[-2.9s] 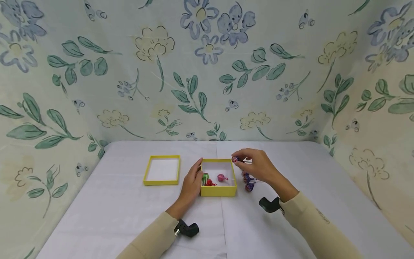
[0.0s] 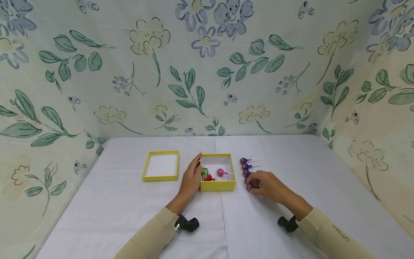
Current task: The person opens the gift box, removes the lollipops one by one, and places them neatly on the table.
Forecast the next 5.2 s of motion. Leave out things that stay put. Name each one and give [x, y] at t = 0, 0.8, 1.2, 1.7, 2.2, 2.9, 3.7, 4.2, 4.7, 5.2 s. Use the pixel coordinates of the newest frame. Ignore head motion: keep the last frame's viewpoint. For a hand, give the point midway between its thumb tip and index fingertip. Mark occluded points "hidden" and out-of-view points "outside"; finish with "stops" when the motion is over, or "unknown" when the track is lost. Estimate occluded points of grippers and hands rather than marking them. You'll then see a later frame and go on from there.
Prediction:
right hand: [252, 189] [252, 188] [251, 188] [250, 183] [244, 175] [230, 169] [221, 171] [219, 172] stops

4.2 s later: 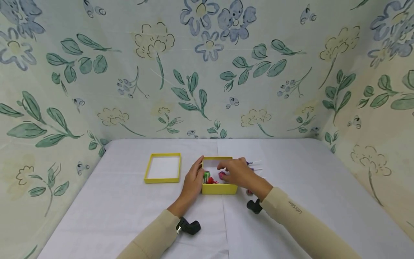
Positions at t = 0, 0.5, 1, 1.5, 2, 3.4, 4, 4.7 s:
pink lollipop: [222, 175] [221, 175] [221, 175] [221, 175] [219, 172] [244, 158] [255, 157] [263, 160]
right hand: [221, 175] [221, 176] [221, 177] [221, 177] [220, 174] [248, 159] [259, 157] [269, 159]

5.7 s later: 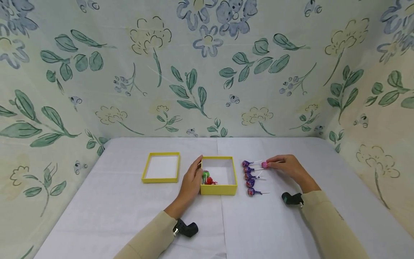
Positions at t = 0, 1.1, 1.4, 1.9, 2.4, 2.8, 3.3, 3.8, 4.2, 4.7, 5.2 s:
right hand: [271, 163] [274, 163] [276, 161] [267, 149] [236, 152] [215, 164] [212, 173] [211, 178] [212, 180] stops

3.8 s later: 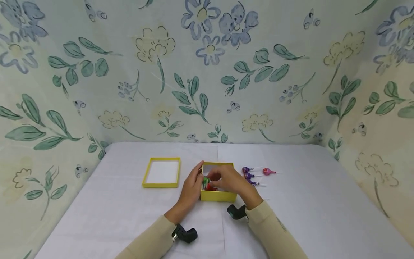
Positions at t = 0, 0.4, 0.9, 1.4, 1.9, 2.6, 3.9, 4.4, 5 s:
red lollipop: [210, 186] [211, 187] [210, 186] [210, 186] [211, 184] [211, 180] [218, 168] [226, 165] [238, 162]
right hand: [212, 183] [212, 185] [212, 186] [211, 186] [211, 185] [211, 182] [220, 169] [228, 166] [240, 163]

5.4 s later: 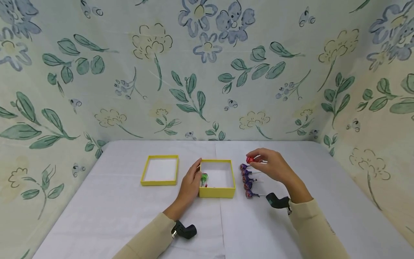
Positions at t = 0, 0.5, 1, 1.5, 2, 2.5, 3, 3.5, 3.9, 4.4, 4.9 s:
red lollipop: [250, 160] [262, 164] [265, 166] [266, 169] [267, 171] [267, 172] stops
right hand: [252, 161] [265, 165] [270, 167] [271, 169] [270, 172] [270, 174] [270, 174] [271, 173] [270, 171] [262, 169] [247, 171]

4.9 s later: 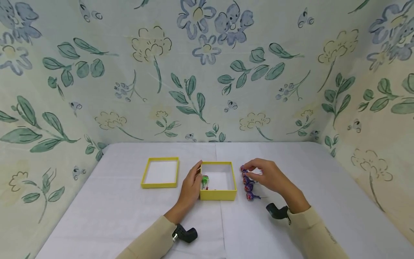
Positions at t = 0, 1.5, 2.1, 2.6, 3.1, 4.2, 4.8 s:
right hand: [248, 173] [214, 176] [210, 186] [209, 190] [209, 191] [208, 190] [210, 187]

